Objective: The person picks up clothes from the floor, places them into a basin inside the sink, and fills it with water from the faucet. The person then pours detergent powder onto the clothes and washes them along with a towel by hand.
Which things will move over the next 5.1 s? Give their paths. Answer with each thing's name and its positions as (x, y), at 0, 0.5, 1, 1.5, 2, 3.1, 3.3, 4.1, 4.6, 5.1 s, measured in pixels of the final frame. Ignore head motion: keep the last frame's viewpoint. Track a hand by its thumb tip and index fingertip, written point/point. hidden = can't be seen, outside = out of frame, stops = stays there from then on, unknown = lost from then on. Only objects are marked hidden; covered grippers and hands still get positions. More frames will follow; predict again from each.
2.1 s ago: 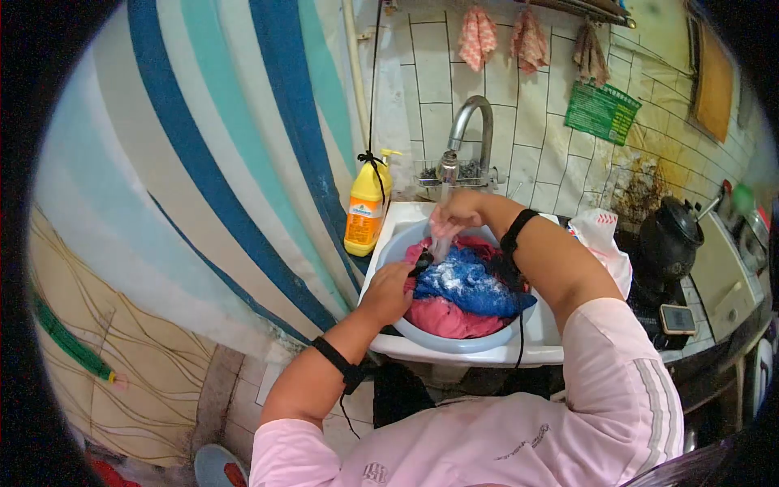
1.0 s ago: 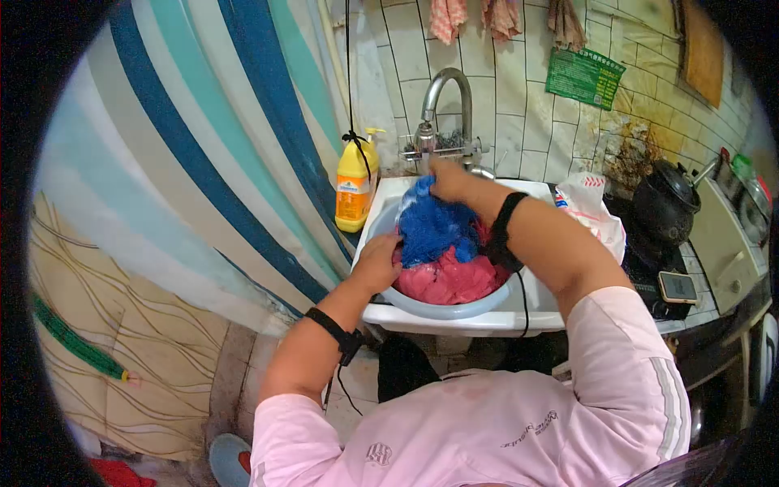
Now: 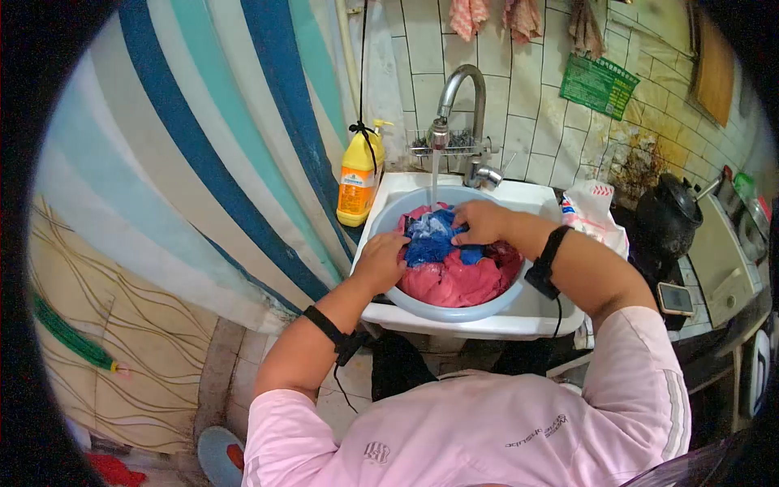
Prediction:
blue towel: (436, 239) (429, 238) (424, 239) (437, 241) (468, 193) (457, 171) (441, 211) (436, 217) (451, 209) (433, 242)
left hand: (402, 259)/(406, 236) (404, 261)/(408, 238) (404, 262)/(408, 232) (407, 261)/(407, 214) (444, 200)/(439, 186) (420, 126)/(421, 109) (402, 175)/(400, 161) (397, 195)/(393, 176) (410, 182)/(402, 165) (435, 223)/(434, 191)
right hand: (462, 238)/(452, 220) (452, 250)/(427, 219) (447, 247)/(423, 218) (467, 244)/(456, 229) (481, 167)/(473, 145) (464, 193)/(458, 160) (472, 240)/(460, 209) (475, 197)/(470, 178) (471, 155)/(472, 137) (449, 240)/(452, 198)

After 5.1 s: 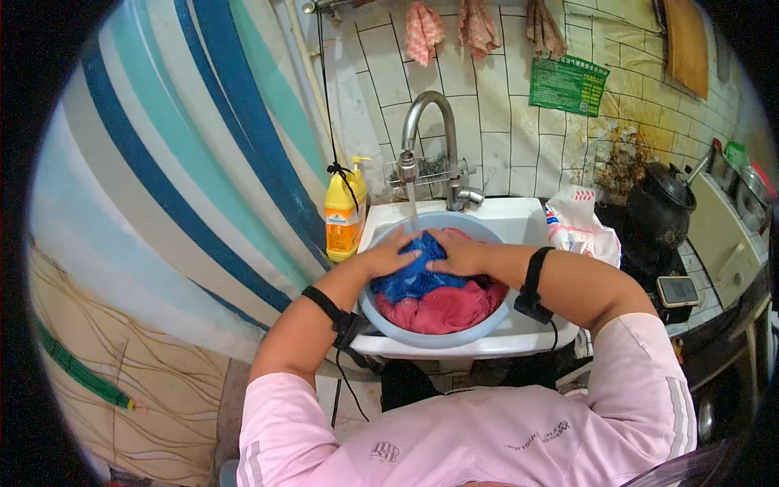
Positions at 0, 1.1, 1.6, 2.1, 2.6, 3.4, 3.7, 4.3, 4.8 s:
blue towel: (416, 272) (436, 264) (439, 270) (441, 267) (441, 268) (430, 274) (425, 277) (427, 256) (427, 266)
left hand: (418, 253)/(414, 221) (435, 273)/(423, 243) (433, 270)/(421, 240) (430, 268)/(423, 242) (426, 269)/(421, 241) (416, 281)/(414, 260) (415, 286)/(419, 258) (412, 309)/(419, 255) (412, 299)/(419, 257)
right hand: (432, 268)/(432, 226) (410, 192)/(425, 179) (394, 172)/(409, 172) (392, 173)/(413, 173) (397, 181)/(409, 178) (399, 235)/(404, 245) (428, 289)/(425, 263) (441, 302)/(429, 263) (448, 287)/(438, 250)

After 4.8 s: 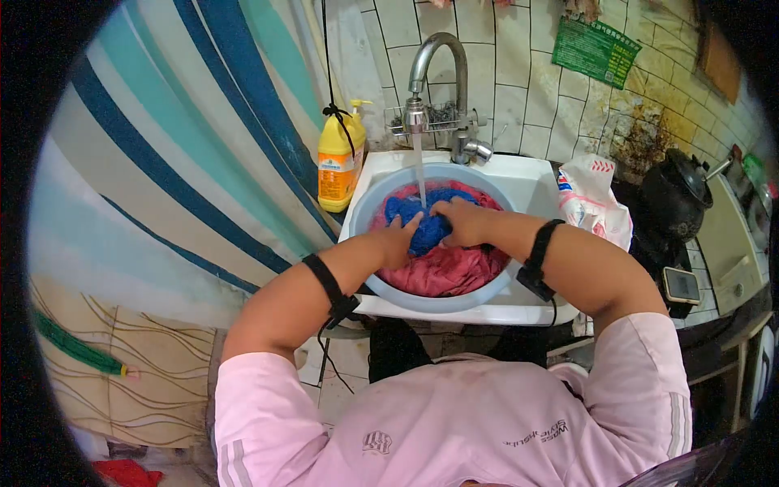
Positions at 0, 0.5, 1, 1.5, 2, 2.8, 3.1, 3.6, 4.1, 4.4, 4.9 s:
blue towel: (426, 222) (434, 224) (434, 224) (436, 227) (443, 228) (459, 238) (459, 238) (454, 242) (442, 242) (439, 241) (447, 247)
pink-red clothes: (438, 268) (449, 266) (423, 267) (437, 277) (446, 284) stops
left hand: (407, 256)/(418, 210) (429, 291)/(404, 276) (386, 261)/(390, 259) (426, 264)/(406, 247) (443, 233)/(416, 230) (440, 232)/(453, 200) (441, 241)/(453, 216) (420, 246)/(412, 230) (413, 239)/(433, 208) (414, 238)/(403, 201) (422, 243)/(438, 215)
right hand: (447, 245)/(439, 204) (470, 246)/(489, 232) (454, 286)/(476, 271) (459, 227)/(460, 197) (463, 238)/(468, 213) (565, 223)/(560, 224) (605, 231)/(603, 236) (599, 237)/(600, 234) (571, 229)/(567, 227) (585, 219)/(579, 216) (579, 179)/(585, 183)

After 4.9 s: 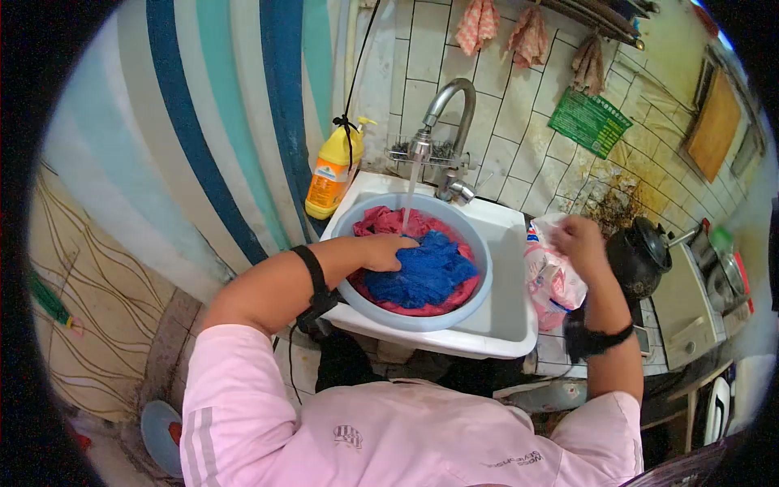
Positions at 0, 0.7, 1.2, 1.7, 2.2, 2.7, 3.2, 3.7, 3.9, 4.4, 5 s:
blue towel: (421, 272) (413, 274) (415, 283) (419, 276) (416, 275) (407, 274) (405, 273) (414, 271) (416, 268) (426, 264) (433, 256)
pink-red clothes: (420, 308) (420, 308) (420, 308) (420, 308) (420, 308) (420, 308) (398, 306) (400, 303) (402, 303) (407, 304) (451, 295)
left hand: (397, 264)/(415, 242) (395, 269)/(397, 221) (392, 263)/(407, 241) (395, 260)/(404, 252) (396, 263)/(409, 248) (394, 193)/(394, 184) (386, 209)/(384, 206) (390, 215)/(386, 207) (395, 215)/(392, 210) (404, 223)/(392, 236) (443, 218)/(431, 214)
right hand: (551, 230)/(556, 234) (410, 245)/(417, 228) (416, 252)/(421, 246) (474, 202)/(476, 207) (437, 261)/(438, 238) (417, 272)/(413, 235) (401, 272)/(399, 230) (421, 257)/(411, 234) (437, 269)/(428, 247) (453, 249)/(455, 234) (460, 231)/(472, 224)

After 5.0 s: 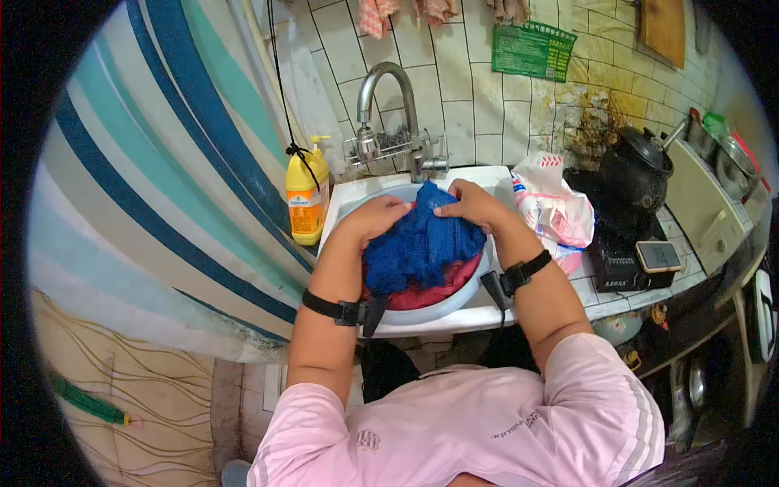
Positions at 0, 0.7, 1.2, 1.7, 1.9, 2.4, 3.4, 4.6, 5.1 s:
blue towel: (421, 242) (435, 237) (428, 242) (439, 238) (430, 240) (440, 227) (444, 234) (444, 224) (397, 143)
left hand: (414, 203)/(405, 203) (435, 203)/(412, 192) (429, 194)/(408, 190) (441, 197)/(411, 186) (432, 203)/(407, 190) (418, 192)/(412, 176) (449, 185)/(452, 190) (435, 182)/(431, 171) (414, 196)/(388, 172)
right hand: (439, 209)/(449, 198) (475, 222)/(485, 222) (462, 218)/(471, 216) (453, 207)/(461, 194) (440, 226)/(447, 212) (452, 188)/(455, 187) (457, 182)/(464, 185) (444, 195)/(454, 176) (393, 73)/(406, 66)

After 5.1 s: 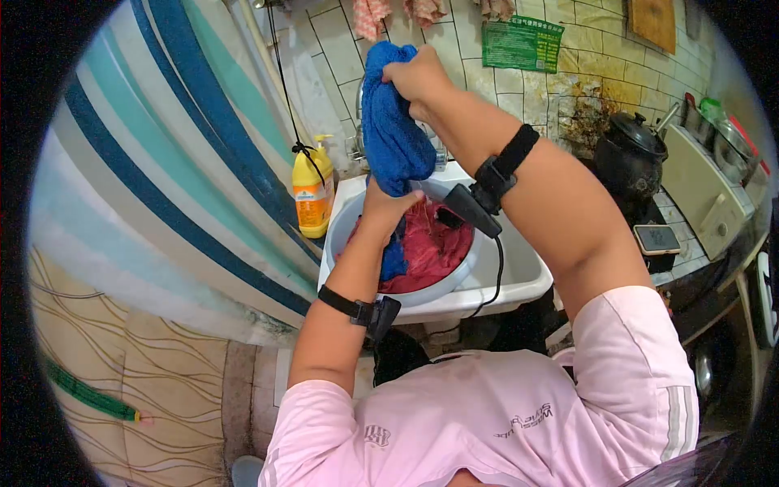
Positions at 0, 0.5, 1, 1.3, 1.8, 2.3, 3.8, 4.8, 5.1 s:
blue towel: (393, 136) (385, 143) (406, 220) (393, 214) (379, 178) (416, 210) (386, 169) (449, 204) (448, 205)
left hand: (411, 185)/(386, 164) (345, 135)/(344, 125) (367, 184)/(367, 188) (375, 156)/(386, 157) (295, 122)/(307, 124) (327, 166)/(330, 165) (346, 66)/(361, 65) (439, 164)/(428, 150) (438, 149)/(448, 148)
right hand: (385, 73)/(398, 66) (451, 78)/(457, 75) (443, 170)/(452, 161) (411, 223)/(440, 230) (473, 107)/(477, 114) (470, 61)/(466, 58) (431, 178)/(432, 167) (433, 96)/(424, 97) (454, 151)/(452, 128)

